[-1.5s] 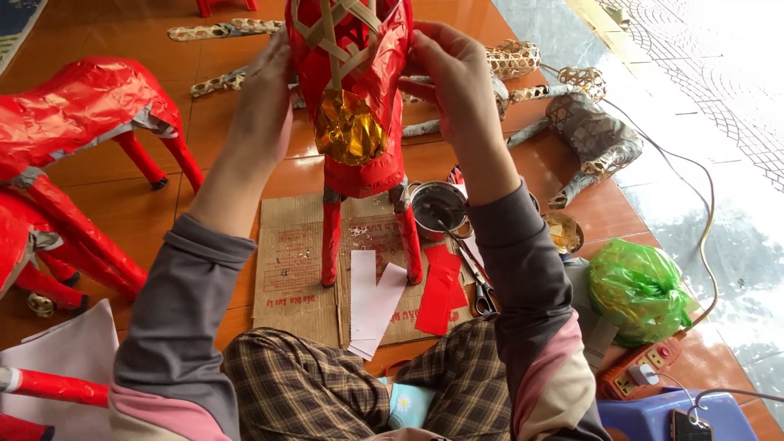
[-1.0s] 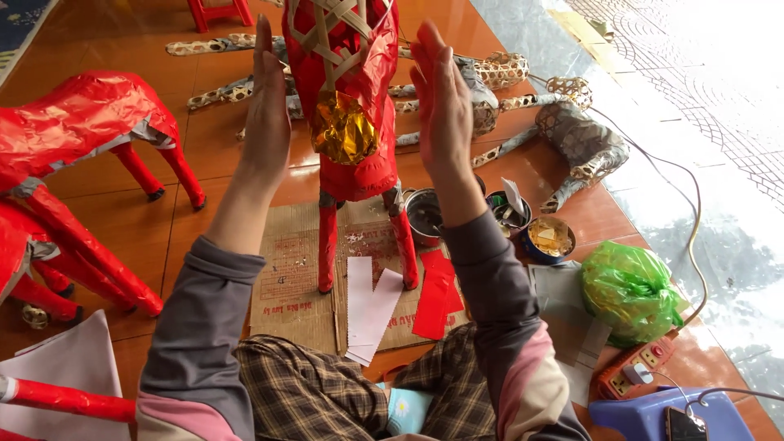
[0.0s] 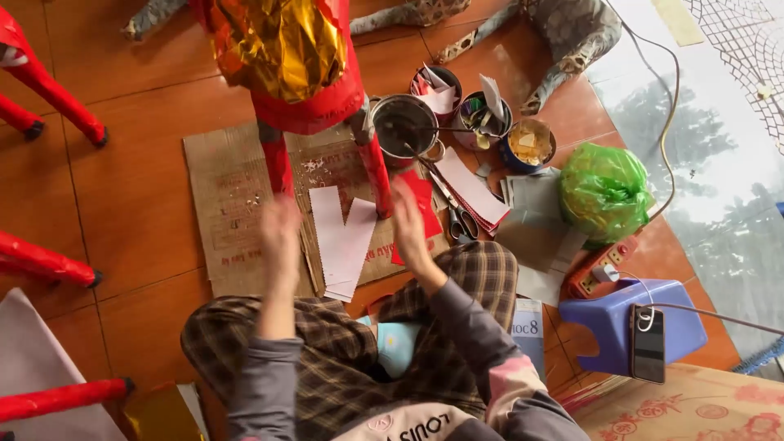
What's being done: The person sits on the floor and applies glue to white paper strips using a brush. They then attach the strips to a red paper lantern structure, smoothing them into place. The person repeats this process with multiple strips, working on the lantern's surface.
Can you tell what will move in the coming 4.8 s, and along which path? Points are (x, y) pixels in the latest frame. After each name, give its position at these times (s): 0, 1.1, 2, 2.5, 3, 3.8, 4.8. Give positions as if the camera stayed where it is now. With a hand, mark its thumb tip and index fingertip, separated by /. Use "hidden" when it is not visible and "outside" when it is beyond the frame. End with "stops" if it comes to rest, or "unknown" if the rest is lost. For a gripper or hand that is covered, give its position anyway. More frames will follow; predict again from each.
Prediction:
thin glue brush: (424, 160) (408, 160) (406, 208) (348, 227) (344, 250) (348, 250) (355, 216)
left hand: (288, 207)/(281, 199) (336, 252)/(335, 248) (339, 251)/(331, 241) (341, 257)/(337, 250) (341, 259)/(339, 259) (336, 258)/(334, 258) (329, 233)/(338, 232)
right hand: (397, 203)/(395, 180) (413, 182)/(418, 195) (413, 221)/(405, 216) (371, 245)/(361, 236) (373, 268)/(358, 257) (377, 275)/(363, 257) (373, 240)/(367, 226)

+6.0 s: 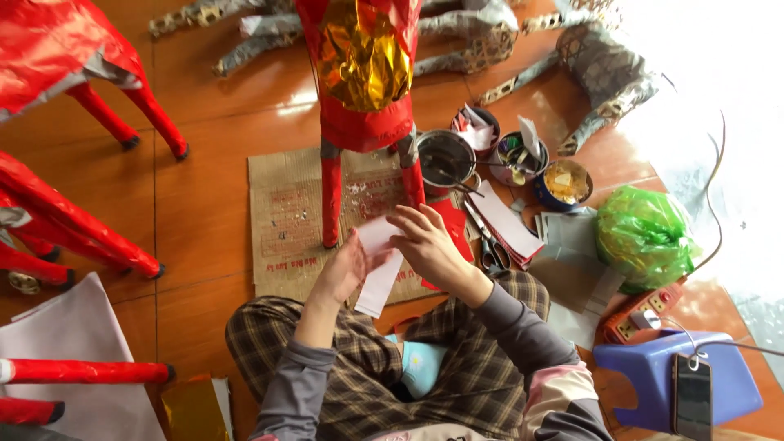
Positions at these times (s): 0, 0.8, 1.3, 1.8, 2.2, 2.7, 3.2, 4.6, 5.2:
red-and-white paper strip: (377, 235) outside outside outside outside outside outside hidden hidden
small stack of red-and-white paper strips: (451, 227) (451, 227) (451, 227) (451, 227) (451, 227) (451, 227) (451, 227) (446, 241) (468, 219)
left hand: (353, 226)/(380, 232) (134, 4)/(126, 23) outside outside outside outside outside (388, 276)/(391, 274) (412, 276)/(417, 271)
right hand: (393, 242)/(393, 242) outside outside outside outside outside outside (445, 241)/(468, 233) (464, 235)/(471, 218)

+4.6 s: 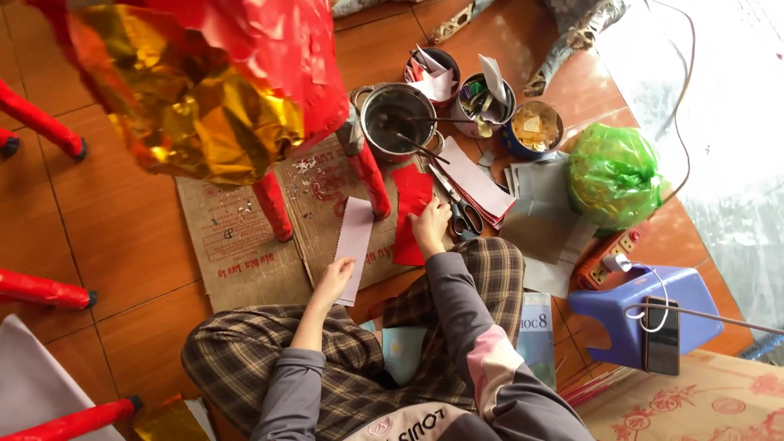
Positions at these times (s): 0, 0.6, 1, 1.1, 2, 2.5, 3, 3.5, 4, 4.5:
thin glue brush: (424, 148) (424, 148) (424, 148) (424, 148) (424, 148) (412, 144) (403, 175) (409, 179) (359, 242) (345, 237)
red-and-white paper strip: hidden hidden hidden (418, 204) (353, 247) (349, 250) (328, 252) (338, 254) stops
small stack of red-and-white paper strips: (412, 214) (432, 192) (416, 226) (412, 238) (409, 231) stops
left hand: (353, 265)/(356, 260) (378, 266)/(383, 258) (361, 261)/(366, 255) (361, 261)/(367, 256) (340, 256)/(340, 263) (337, 251)/(334, 246) (323, 255)/(320, 250) (324, 255)/(327, 254) (340, 262)/(335, 253) (344, 261)/(340, 260)
right hand: (410, 215)/(434, 203) (429, 210)/(435, 191) (412, 224)/(437, 213) (417, 222)/(430, 219) (357, 273)/(362, 250) (414, 164)/(413, 163) (403, 196)/(411, 186) (418, 187)/(406, 191) (390, 254)/(382, 251) (375, 257)/(356, 246)

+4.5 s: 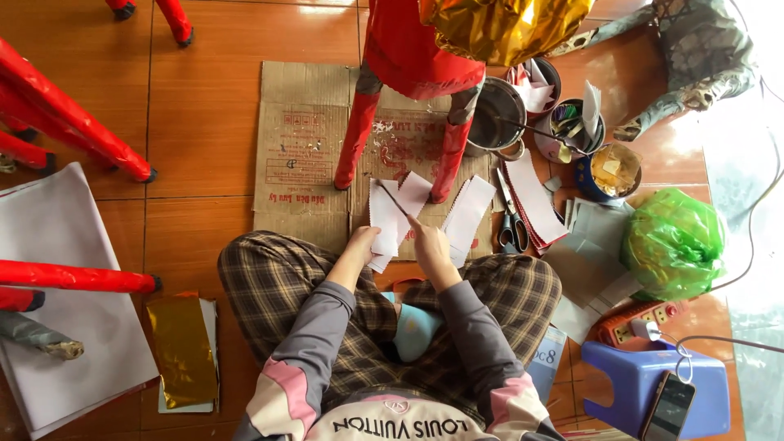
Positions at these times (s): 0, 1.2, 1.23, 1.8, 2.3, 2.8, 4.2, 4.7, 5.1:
thin glue brush: (398, 205) (407, 211) (403, 209) (409, 209) (418, 187) (475, 251) (514, 160) stops
red-and-white paper strip: (383, 217) (388, 224) (389, 224) (388, 223) (391, 203) (391, 169) (610, 74) hidden hidden
left hand: (384, 228)/(379, 227) (384, 234)/(383, 236) (384, 234)/(383, 236) (383, 232)/(384, 235) (380, 193)/(392, 190) (376, 165)/(384, 157) (236, 48)/(258, 8) unknown
right hand: (422, 233)/(406, 217) (419, 240)/(411, 228) (417, 242)/(409, 227) (424, 242)/(416, 231) (439, 235)/(435, 215) (472, 266)/(470, 247) unknown

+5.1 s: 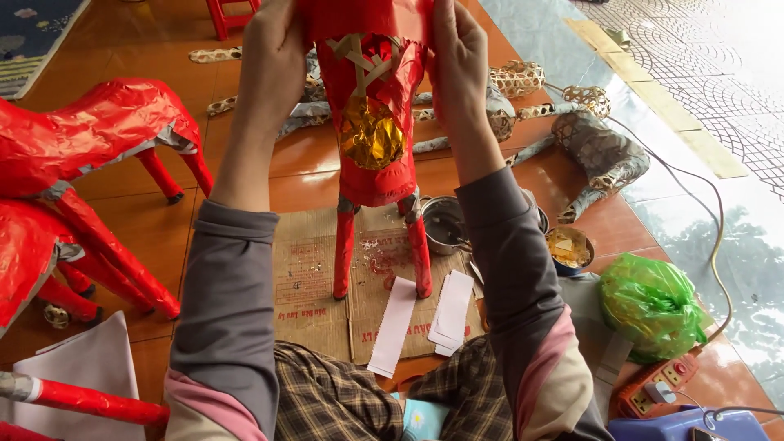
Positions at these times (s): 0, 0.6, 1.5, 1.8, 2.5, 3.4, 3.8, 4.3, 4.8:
thin glue brush: (463, 246) (463, 246) (463, 246) (463, 246) (463, 246) (463, 246) (455, 231) (443, 234) (471, 249)
red-and-white paper strip: (365, 17) (366, 19) (365, 21) (368, 38) hidden hidden hidden hidden hidden
left hand: (309, 6)/outside (315, 22)/outside (345, 68)/(309, 20) (354, 78)/(311, 28) (383, 314)/(386, 313) (375, 327)/(378, 323) (368, 322)/(365, 320) (365, 324)/(371, 324) (376, 335)/(375, 326)
right hand: (443, 5)/(418, 18) (426, 12)/(385, 2) (435, 38)/(413, 15) (438, 54)/(431, 44) (436, 330)/(448, 311) (439, 295)/(442, 298) (468, 247)/(468, 250) (449, 247)/(448, 248) (481, 281)/(477, 271)

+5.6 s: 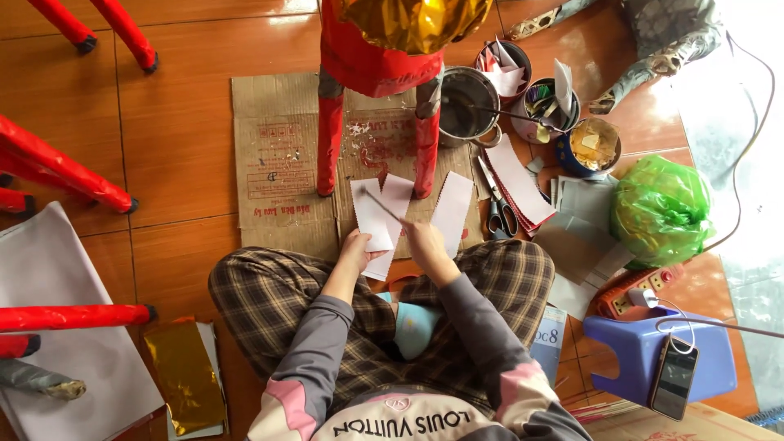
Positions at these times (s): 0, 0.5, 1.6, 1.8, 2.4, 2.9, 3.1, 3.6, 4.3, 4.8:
thin glue brush: (386, 208) (402, 264) (372, 203) (381, 205) (480, 180) (583, 281) (583, 281) hidden hidden hidden
red-and-white paper strip: (371, 214) (370, 213) (370, 214) (371, 208) (409, 206) (422, 207) (549, 140) outside outside outside
left hand: (371, 233)/(371, 228) (366, 230)/(366, 230) (356, 240)/(368, 229) (364, 233)/(367, 226) (402, 203)/(395, 203) (365, 227)/(361, 209) unknown
right hand: (406, 231)/(396, 222) (430, 288)/(424, 280) (392, 227)/(383, 215) (417, 239)/(411, 229) (414, 206)/(413, 185) (548, 193)/(534, 190) outside unknown

